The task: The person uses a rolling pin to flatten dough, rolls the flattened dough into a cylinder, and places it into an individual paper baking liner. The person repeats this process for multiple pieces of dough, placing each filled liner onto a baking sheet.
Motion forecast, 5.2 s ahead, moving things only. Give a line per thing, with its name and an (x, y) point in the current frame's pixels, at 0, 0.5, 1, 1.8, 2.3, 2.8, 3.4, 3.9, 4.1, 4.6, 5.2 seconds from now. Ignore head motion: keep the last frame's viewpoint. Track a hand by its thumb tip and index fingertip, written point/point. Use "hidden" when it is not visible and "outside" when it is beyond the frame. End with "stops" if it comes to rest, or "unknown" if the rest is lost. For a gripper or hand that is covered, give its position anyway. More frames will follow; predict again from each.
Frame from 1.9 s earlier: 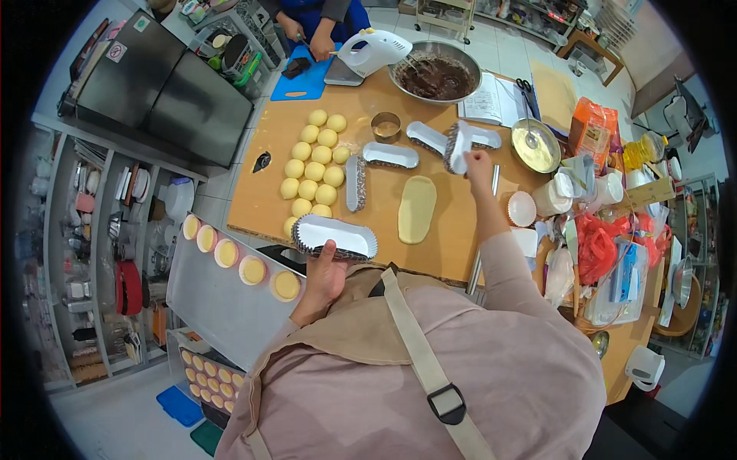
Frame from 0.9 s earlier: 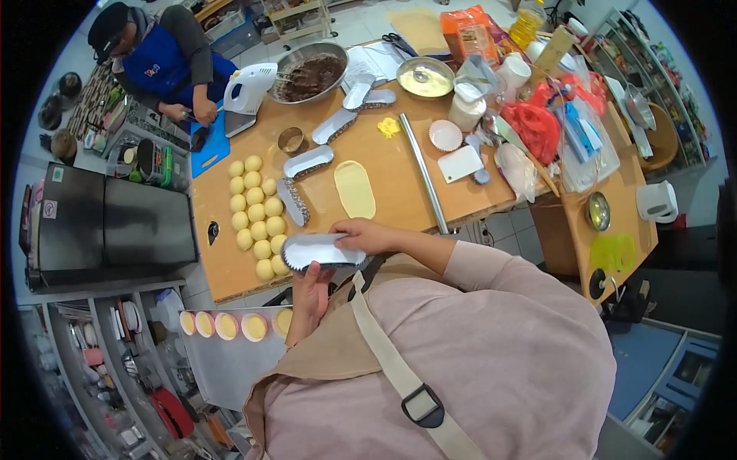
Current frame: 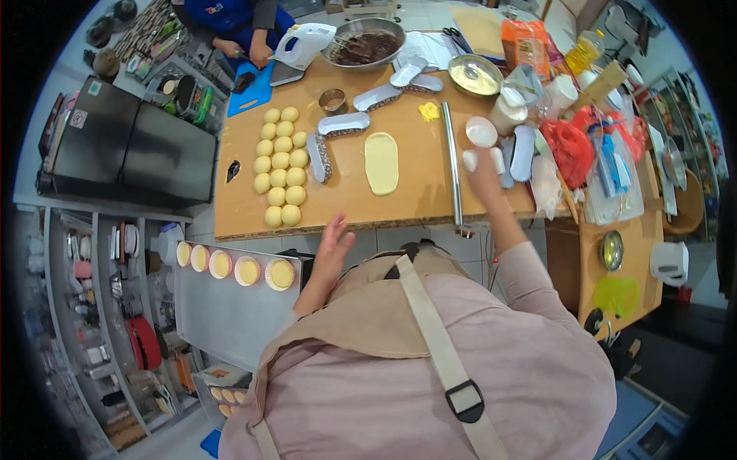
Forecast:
piece of pale yellow dough: (381, 163) (381, 163) (379, 171) (379, 171) (386, 162) (386, 151) (376, 141) (392, 172) (396, 178) stops
left hand: (351, 232)/(341, 215) (382, 185)/(374, 159) (373, 149)/(378, 140) (395, 154)/(382, 147) (415, 162)/(394, 146) (374, 192)/(350, 164) (351, 156)/(366, 144) (366, 178)/(368, 174) (370, 180)/(370, 171) (370, 197)/(361, 178) (375, 224)/(372, 191)
right hand: (461, 163)/(472, 146) (466, 183)/(464, 167) (465, 199)/(466, 179) (466, 198)/(463, 179) (433, 183)/(436, 169) (414, 131)/(402, 136) (380, 122)/(374, 119) (415, 158)/(412, 157) (419, 169)/(417, 165) (428, 180)/(431, 162) (429, 201)/(430, 178)

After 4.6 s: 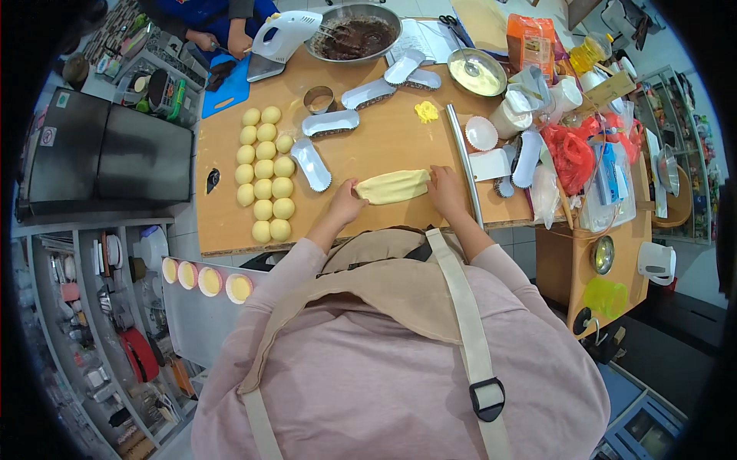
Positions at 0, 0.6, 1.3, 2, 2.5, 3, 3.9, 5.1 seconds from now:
left hand: (367, 201)/(356, 179) (373, 231)/(370, 197) (393, 205)/(385, 171) (391, 226)/(393, 196) (393, 216)/(385, 186) (391, 218)/(383, 188) (381, 211)/(380, 201) (369, 201)/(364, 190)
right hand: (429, 185)/(432, 166) (430, 207)/(431, 184) (399, 186)/(399, 171) (412, 207)/(406, 192) (406, 203)/(407, 180) (414, 198)/(415, 177) (418, 205)/(417, 198) (424, 189)/(425, 177)

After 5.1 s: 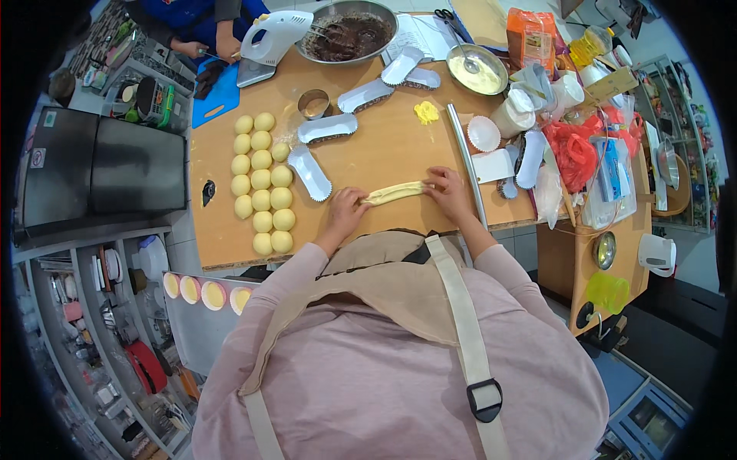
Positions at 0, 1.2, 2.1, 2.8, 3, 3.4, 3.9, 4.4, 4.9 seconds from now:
left hand: (370, 206)/(365, 195) (399, 193)/(395, 183) (386, 201)/(382, 191) (368, 199)/(365, 192) (367, 203)/(361, 192) (373, 199)/(366, 184) (384, 196)/(380, 189) (370, 200)/(368, 194) (363, 203)/(360, 195)
right hand: (426, 191)/(427, 179) (411, 193)/(409, 179) (419, 193)/(417, 180) (431, 187)/(429, 178) (429, 187)/(428, 178) (424, 186)/(423, 176) (407, 192)/(409, 183) (406, 193)/(404, 185) (399, 195)/(395, 187)

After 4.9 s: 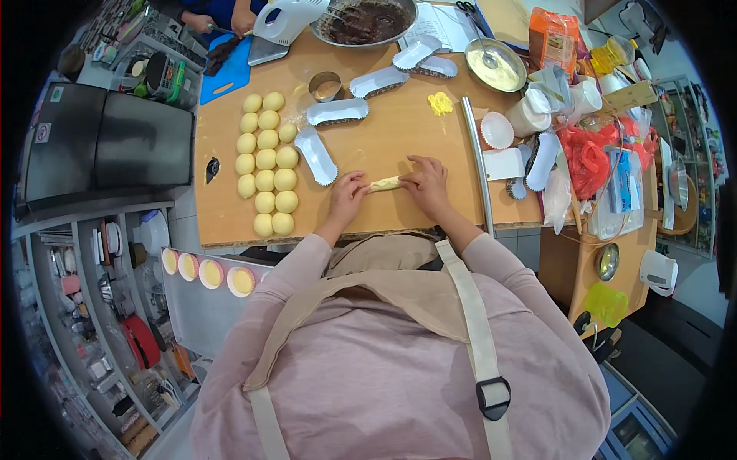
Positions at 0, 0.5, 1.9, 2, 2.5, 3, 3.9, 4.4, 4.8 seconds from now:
piece of pale yellow dough: (388, 183) (387, 185) (392, 182) (397, 181) stops
right hand: (405, 185)/(402, 176) (396, 184)/(394, 180) (422, 179)/(422, 175) (427, 178)/(427, 174) (438, 175)/(438, 167) (434, 178)/(433, 171) (443, 176)/(444, 170) (432, 177)/(432, 170) (438, 170)/(441, 155)

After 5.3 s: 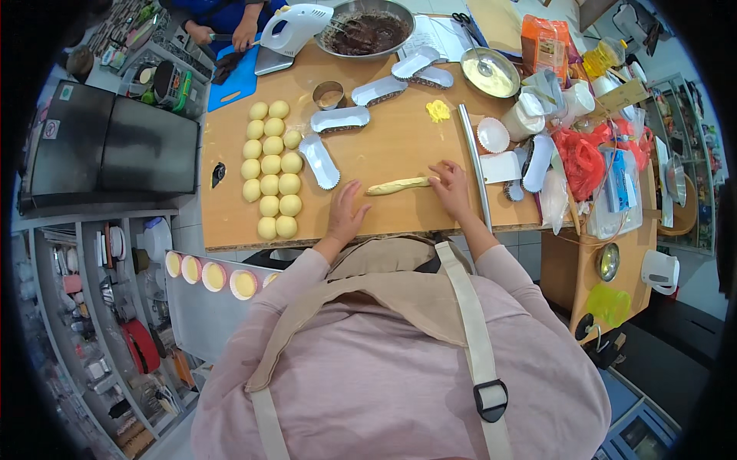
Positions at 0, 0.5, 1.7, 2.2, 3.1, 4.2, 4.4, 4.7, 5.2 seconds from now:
oblong paper baking liner: (319, 161) (320, 160) (361, 149) (361, 149) (361, 149) (361, 149) (361, 149) (382, 149) (383, 147)
left hand: (367, 203)/(358, 183) (332, 194)/(332, 187) (369, 180)/(368, 169) (373, 192)/(371, 188) (380, 201)/(376, 181) (380, 198)/(377, 187) (381, 199)/(377, 183) (384, 201)/(380, 181) (382, 200)/(382, 187)
right hand: (430, 181)/(430, 167) (418, 187)/(417, 183) (391, 190)/(390, 186) (386, 190)/(385, 186) (416, 185)/(422, 161) (431, 191)/(431, 173) (429, 180)/(427, 160) (406, 147)/(398, 136) (436, 173)/(436, 162)

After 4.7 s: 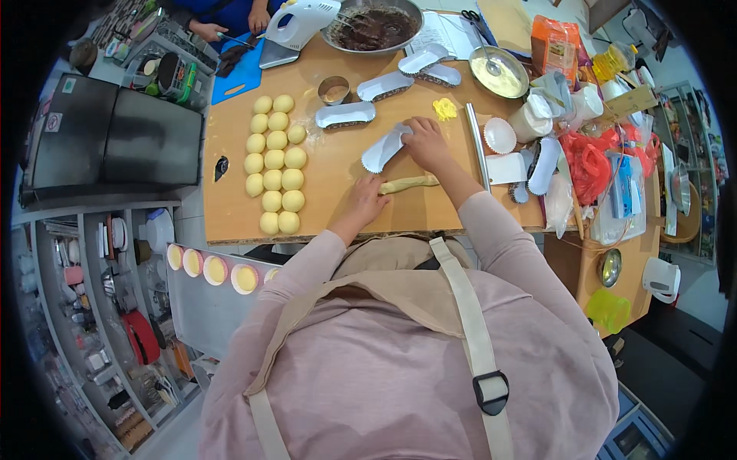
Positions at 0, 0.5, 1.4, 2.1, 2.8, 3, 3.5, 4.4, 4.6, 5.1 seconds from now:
piece of pale yellow dough: (408, 183) (412, 183) (401, 170) (389, 139) (392, 146) (395, 146) (389, 145) (398, 170) (393, 167) (382, 160)
oblong paper baking liner: (386, 147) (387, 145) (387, 145) (387, 145) (387, 145) (392, 144) (387, 144) (396, 172) (392, 173) (381, 162)
left hand: (387, 199)/(384, 179) (385, 198)/(385, 185) (386, 178)/(387, 163) (377, 133)/(386, 119) (375, 151)/(386, 136) (378, 152)/(389, 126) (368, 144)/(358, 132) (395, 199)/(394, 165) (388, 196)/(389, 161) (378, 180)/(373, 154)
right hand: (410, 145)/(402, 134) (440, 172)/(440, 161) (430, 180)/(427, 169) (406, 153)/(399, 140) (413, 161)/(408, 148) (418, 157)/(415, 144) (417, 153)/(418, 155) (423, 180)/(423, 173) (407, 180)/(408, 169) (391, 175)/(391, 160)

